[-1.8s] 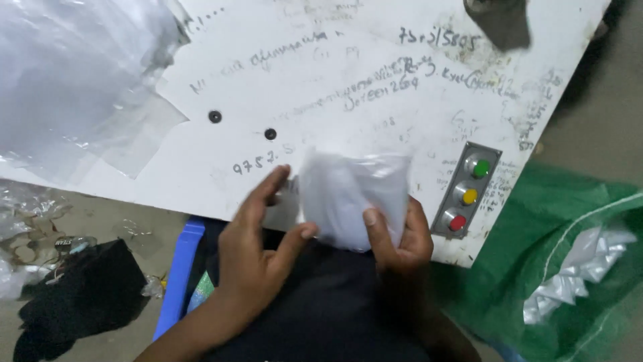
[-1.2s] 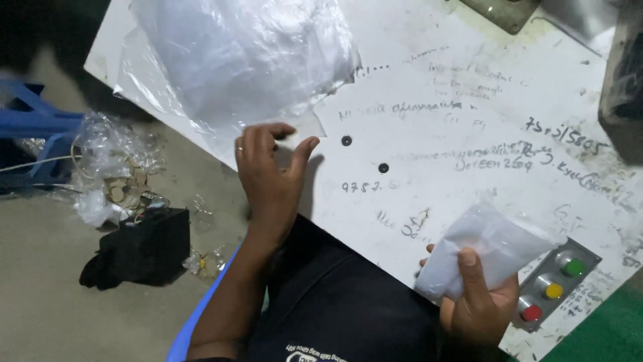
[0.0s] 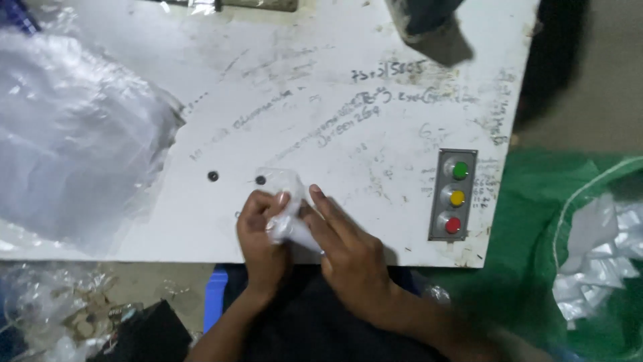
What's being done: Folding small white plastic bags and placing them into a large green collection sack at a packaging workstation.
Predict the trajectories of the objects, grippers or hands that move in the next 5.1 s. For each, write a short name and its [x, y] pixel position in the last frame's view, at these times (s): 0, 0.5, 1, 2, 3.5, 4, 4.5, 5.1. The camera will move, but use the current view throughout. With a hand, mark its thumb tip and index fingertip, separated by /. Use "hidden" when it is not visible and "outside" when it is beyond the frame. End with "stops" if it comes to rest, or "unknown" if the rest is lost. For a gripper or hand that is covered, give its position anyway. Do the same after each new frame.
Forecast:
white plastic bag bundle: [299, 231] [316, 244] [341, 223] [324, 206] [313, 224] [284, 167] [292, 170] [293, 167]
clear plastic sleeve: [281, 196] [298, 185] [287, 189] [324, 182] [315, 229] [286, 169] [294, 170] [295, 167]
left hand: [286, 206]/[285, 218] [282, 195]/[287, 205] [332, 197]/[322, 191] [316, 182]/[313, 161] [303, 199]/[296, 197] [295, 201]/[278, 207] [309, 209]/[297, 213] [315, 201]/[303, 208]
right hand: [326, 239]/[304, 210] [333, 257]/[318, 230] [338, 213]/[345, 183] [334, 188]/[333, 166] [319, 198]/[319, 189] outside outside [455, 16]/[452, 26]

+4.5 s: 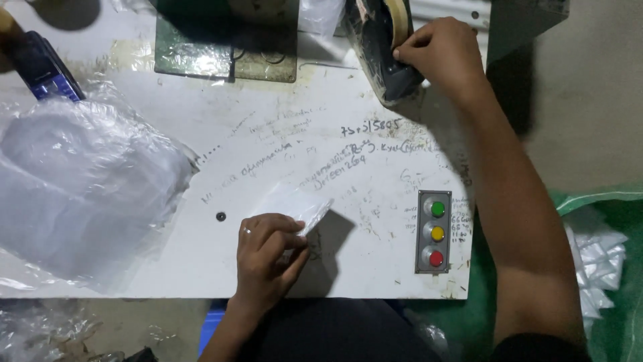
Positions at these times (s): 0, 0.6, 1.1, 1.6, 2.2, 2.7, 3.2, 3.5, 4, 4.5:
white plastic bag bundle: [294, 208] [295, 206] [300, 206] [324, 224] [403, 227] [559, 254] hidden hidden hidden hidden
clear plastic sleeve: [294, 208] [295, 206] [300, 206] [324, 224] [403, 227] [559, 254] hidden hidden hidden hidden
left hand: [308, 242]/[299, 246] [314, 236]/[303, 241] [329, 229]/[324, 235] [315, 215]/[305, 216] [315, 238]/[309, 225] [282, 179]/[278, 176] [278, 169]/[275, 164] [244, 113]/[248, 102] outside outside
right hand: [395, 52]/[398, 51] [422, 89]/[420, 95] [332, 210]/[337, 220] [325, 210]/[338, 183] [413, 238]/[424, 228] [499, 292]/[506, 284] unknown

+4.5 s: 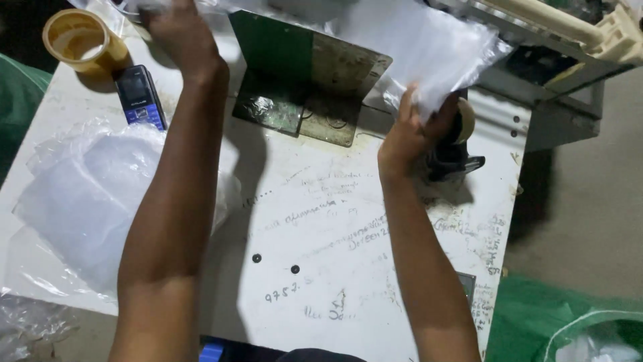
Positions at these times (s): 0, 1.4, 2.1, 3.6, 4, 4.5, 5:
white plastic bag bundle: [432, 55] outside [347, 332] [379, 319] [384, 320] [380, 323] [385, 324]
clear plastic sleeve: hidden hidden hidden [217, 275] [225, 278] [224, 265] [239, 282]
left hand: [192, 6]/[187, 16] outside/[317, 361] [335, 346]/[339, 344] [186, 246]/[182, 249] [205, 268]/[201, 269] [220, 268]/[217, 274] [225, 277]/[224, 276]
right hand: [413, 93]/[445, 87] outside outside/[360, 324] [365, 328]/[381, 297] [371, 328]/[385, 299] [366, 331]/[384, 298] [370, 336]/[386, 306]

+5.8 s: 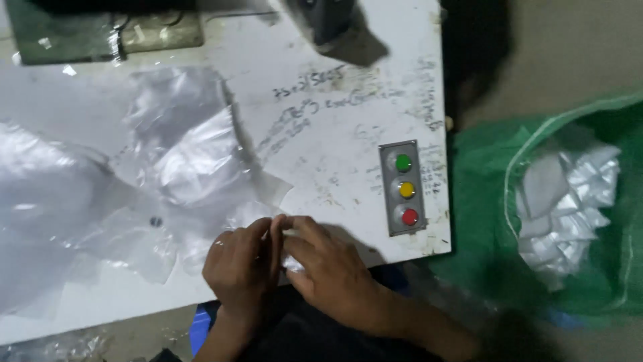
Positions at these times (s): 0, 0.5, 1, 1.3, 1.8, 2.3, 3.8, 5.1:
white plastic bag bundle: [291, 259] [314, 214] [333, 188] [332, 182] [329, 236] [325, 231] [333, 182] [327, 157]
clear plastic sleeve: [256, 206] [320, 217] [342, 182] [333, 167] [330, 237] [326, 232] [333, 182] hidden
left hand: [283, 224]/[275, 227] [385, 249]/[373, 240] [337, 210]/[332, 184] [317, 180]/[317, 157] [328, 215]/[324, 208] [314, 210]/[306, 207] [327, 191]/[322, 193] [137, 175]/[102, 170]
right hand: [301, 264]/[280, 237] [353, 239]/[349, 230] [346, 202]/[354, 193] [325, 232]/[335, 202] [342, 231]/[350, 188] [334, 210]/[335, 200] [337, 176]/[349, 175] [193, 147]/[220, 131]

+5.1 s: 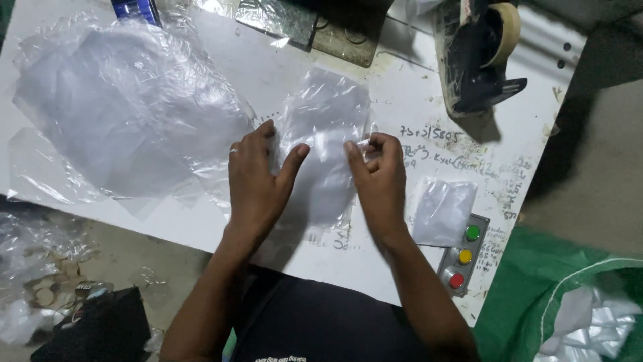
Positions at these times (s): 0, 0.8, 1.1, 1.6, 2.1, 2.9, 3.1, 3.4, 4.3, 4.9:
white plastic bag bundle: [321, 151] [336, 269] [339, 282] [386, 203] [389, 217] [401, 225] [398, 224] [392, 224] [332, 217] [321, 182]
clear plastic sleeve: hidden hidden hidden hidden hidden [251, 177] [260, 171] [258, 176] [329, 190] [352, 173]
left hand: [308, 149]/[270, 129] [322, 277]/[323, 278] [329, 284]/[299, 275] [344, 227]/[327, 198] [347, 258]/[358, 231] [241, 163]/[226, 167] [253, 162]/[243, 165] [253, 155]/[249, 168] [339, 187]/[338, 180] [355, 199]/[349, 201]
right hand: [348, 146]/[366, 142] [381, 268]/[374, 248] [352, 286]/[333, 280] [393, 228]/[398, 215] [371, 233]/[373, 211] [393, 229]/[409, 205] [389, 228]/[406, 204] [391, 230]/[405, 208] [372, 235]/[369, 212] [380, 238]/[371, 211]

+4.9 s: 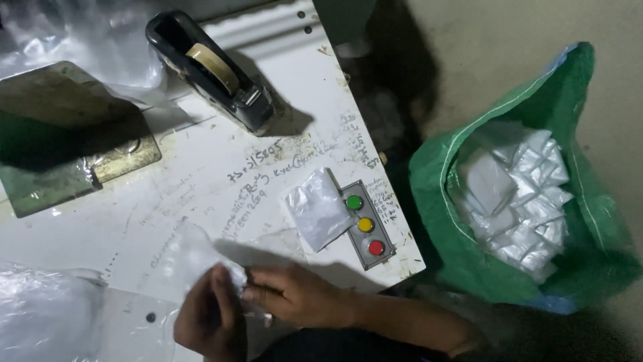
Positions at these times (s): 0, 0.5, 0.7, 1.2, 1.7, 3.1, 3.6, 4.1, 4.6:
white plastic bag bundle: [206, 269] [241, 251] [243, 245] [244, 268] [259, 317] [202, 291] [250, 292] [318, 227] [306, 229]
clear plastic sleeve: [196, 259] [241, 251] [248, 234] [240, 259] [259, 317] [202, 291] [250, 292] [318, 227] [306, 229]
clear plastic sleeve: hidden hidden hidden [224, 255] [224, 255] [224, 255] [253, 259] [276, 263] [175, 246]
left hand: [227, 270]/[230, 271] [248, 273]/[238, 253] [250, 264]/[233, 240] [242, 267]/[234, 264] [242, 305]/[236, 300] [230, 296]/[230, 307] [242, 307]/[238, 316] [267, 277]/[255, 266] [212, 261]/[190, 257]
right hand: [248, 297]/[233, 277] [268, 248]/[268, 228] [257, 253]/[263, 231] [267, 301]/[252, 276] [261, 295]/[257, 283] [275, 161]/[287, 173] [246, 294]/[264, 261] [309, 206]/[320, 197] [293, 205]/[310, 186]

